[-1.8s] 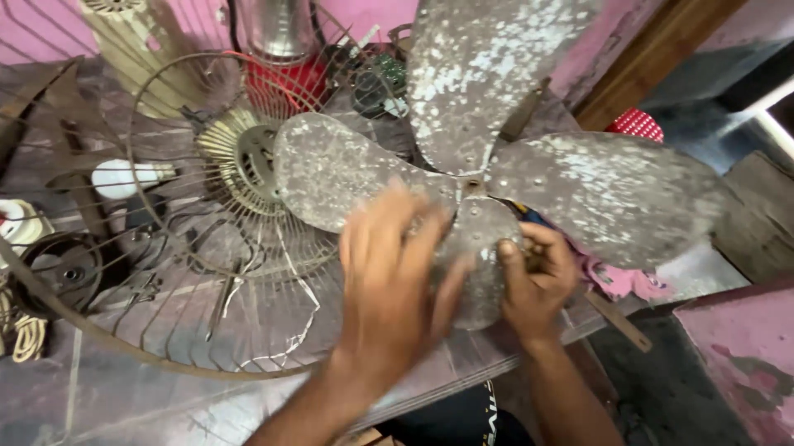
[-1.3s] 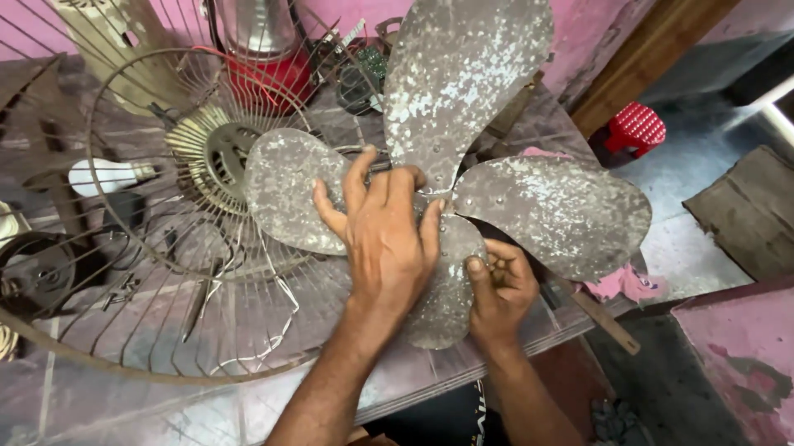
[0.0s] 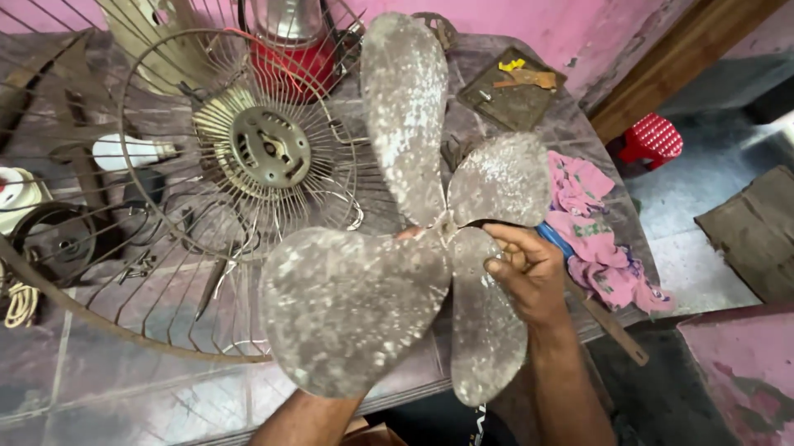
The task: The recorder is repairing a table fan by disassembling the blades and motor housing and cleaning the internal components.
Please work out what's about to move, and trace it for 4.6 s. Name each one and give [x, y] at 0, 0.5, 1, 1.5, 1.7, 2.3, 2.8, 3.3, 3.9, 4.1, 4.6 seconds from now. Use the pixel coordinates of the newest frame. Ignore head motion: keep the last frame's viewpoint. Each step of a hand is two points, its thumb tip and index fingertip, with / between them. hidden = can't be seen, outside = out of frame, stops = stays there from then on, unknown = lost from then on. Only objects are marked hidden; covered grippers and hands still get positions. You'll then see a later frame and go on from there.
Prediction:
four-blade metal fan propeller: [445, 228] [432, 235] [440, 237] [507, 214] [512, 204] [516, 219] [523, 213] [571, 221] [565, 228] [583, 231] [720, 157]
left hand: [417, 248]/[411, 229] [416, 241]/[414, 227] [430, 243]/[431, 229] [467, 226]/[479, 215] [497, 234]/[494, 214] [503, 238]/[496, 229] [456, 231]/[455, 226] [397, 414]/[405, 408] [98, 288]/[106, 277] [136, 283]/[131, 258] [169, 284]/[150, 266]
right hand: [489, 264]/[491, 230] [481, 266]/[485, 235] [488, 269]/[482, 239] [534, 248]/[491, 265] [528, 244]/[494, 259] [529, 246]/[501, 259] [534, 252]/[500, 266] [540, 266]/[541, 274] [544, 276]/[546, 282] [546, 273]/[542, 287] [713, 166]/[679, 162]

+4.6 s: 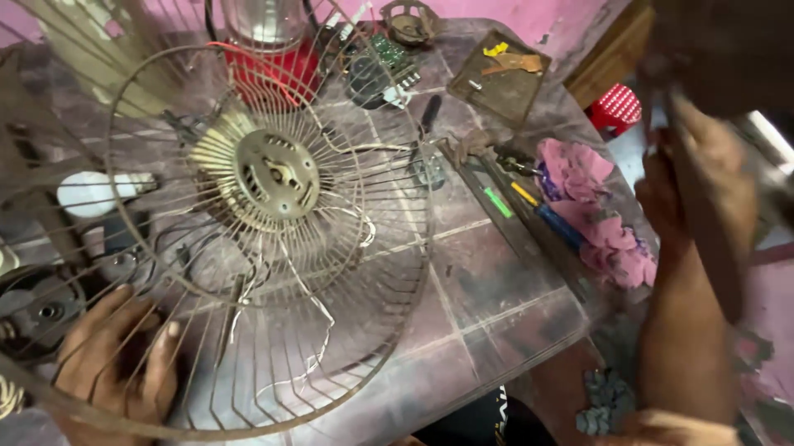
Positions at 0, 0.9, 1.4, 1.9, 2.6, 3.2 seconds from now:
four-blade metal fan propeller: [707, 124] [512, 94] [517, 93] [520, 92] [501, 85] [501, 85]
wire fan guard with motor housing: [277, 175] [277, 175] [277, 175] [277, 175] [259, 165] [243, 197]
left hand: [167, 324]/[143, 309] [162, 321]/[133, 305] [143, 286]/[119, 267] [96, 246]/[82, 223] [79, 432]/[23, 335] [126, 428]/outside
right hand: [698, 132]/[667, 132] [530, 108]/[532, 104] [536, 122]/[538, 118] [537, 131]/[537, 114] [402, 151]/[397, 138] [380, 137]/[393, 69]

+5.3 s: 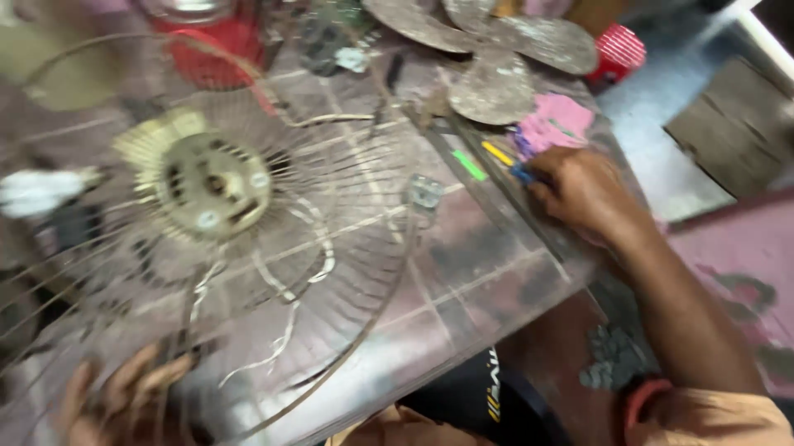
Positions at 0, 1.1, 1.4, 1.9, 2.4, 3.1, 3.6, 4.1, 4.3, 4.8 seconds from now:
wire fan guard with motor housing: hidden [208, 198] [172, 212] [156, 211] [120, 245] [196, 188] [145, 204] stops
black-handled screwdriver: [388, 87] hidden hidden [380, 96] [380, 72] outside [295, 92] [290, 104] stops
right hand: [538, 187]/[527, 167] [395, 102]/[384, 94] [410, 78]/[395, 66] [384, 86]/[387, 70] [367, 70]/[385, 62] outside [254, 71]/[296, 5] [244, 99]/[269, 34] [251, 104]/[274, 41] [252, 110]/[275, 49]

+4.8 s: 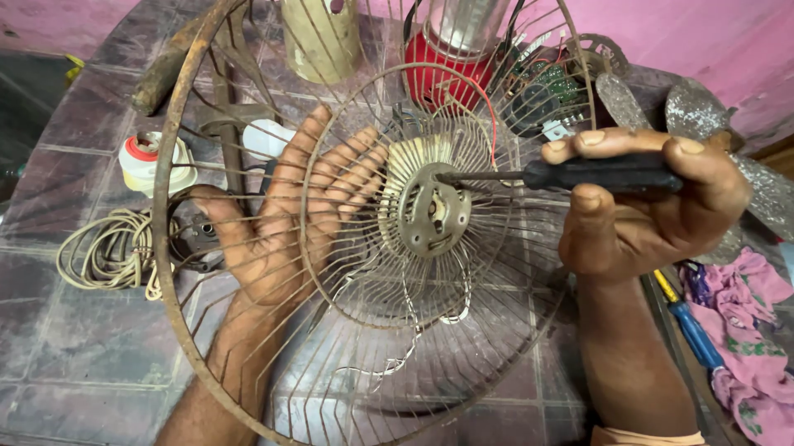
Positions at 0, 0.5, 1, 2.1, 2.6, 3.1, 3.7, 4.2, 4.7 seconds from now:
black-handled screwdriver: [558, 175] [554, 171] [549, 178] [545, 188] [552, 169] [547, 159] [570, 167] [549, 175] [546, 177]
left hand: [186, 197]/[325, 110] [185, 207]/[323, 110] [172, 185]/[314, 107] [175, 190]/[325, 106] [186, 179]/[323, 106] [189, 189]/[327, 110] [192, 183]/[324, 111] [192, 182]/[325, 110] [184, 178]/[324, 111]
right hand: [589, 186]/[675, 155] [587, 173]/[666, 140] [605, 163]/[639, 163] [613, 178]/[589, 143] [601, 165]/[669, 144] [612, 154]/[631, 104] [620, 175]/[713, 126] [583, 185]/[664, 139] [621, 173]/[662, 135]

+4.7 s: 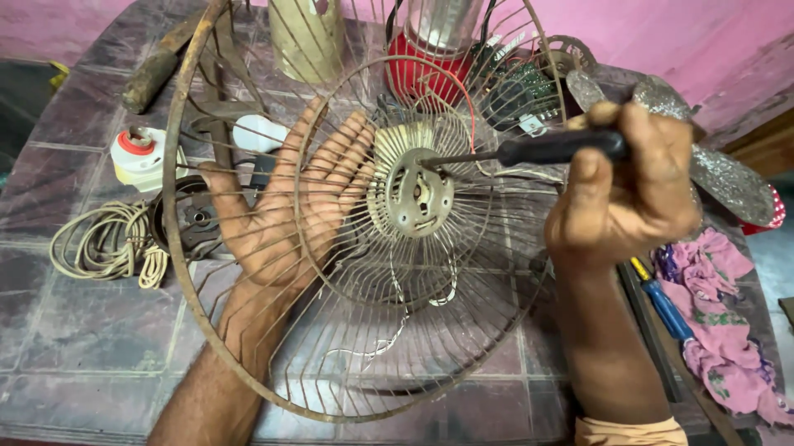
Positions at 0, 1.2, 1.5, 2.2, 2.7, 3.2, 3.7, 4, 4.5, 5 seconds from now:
left hand: [187, 163]/[318, 101] [196, 172]/[317, 102] [196, 172]/[316, 104] [196, 174]/[318, 103] [200, 175]/[318, 103] [198, 174]/[319, 103] [196, 174]/[317, 104] [195, 176]/[320, 104] [195, 175]/[316, 107] [179, 170]/[312, 103]
right hand: [591, 145]/[624, 110] [569, 166]/[606, 118] [563, 154]/[601, 118] [558, 171]/[593, 126] [574, 140]/[603, 104] [578, 139]/[604, 103] [582, 176]/[660, 127] [602, 175]/[640, 155] [562, 178]/[591, 153] [592, 148]/[633, 139]

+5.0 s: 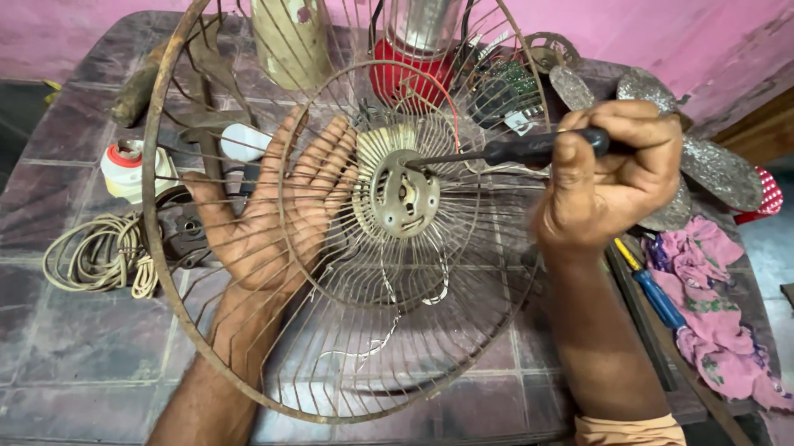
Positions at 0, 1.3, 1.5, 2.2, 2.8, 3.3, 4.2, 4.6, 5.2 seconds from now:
black-handled screwdriver: [509, 151] [509, 206] [509, 199] [508, 161] [515, 170] [476, 159] [498, 169] [506, 167] [504, 171]
left hand: [171, 178]/[298, 108] [194, 177]/[303, 106] [193, 176]/[305, 107] [187, 174]/[305, 99] [192, 180]/[304, 107] stops
right hand: [569, 140]/[608, 130] [519, 226]/[511, 192] [520, 225]/[512, 184] [527, 154]/[498, 148] [529, 186]/[499, 126] [540, 172]/[484, 143] [550, 185]/[502, 165] [519, 162]/[518, 174] [528, 172]/[521, 155]

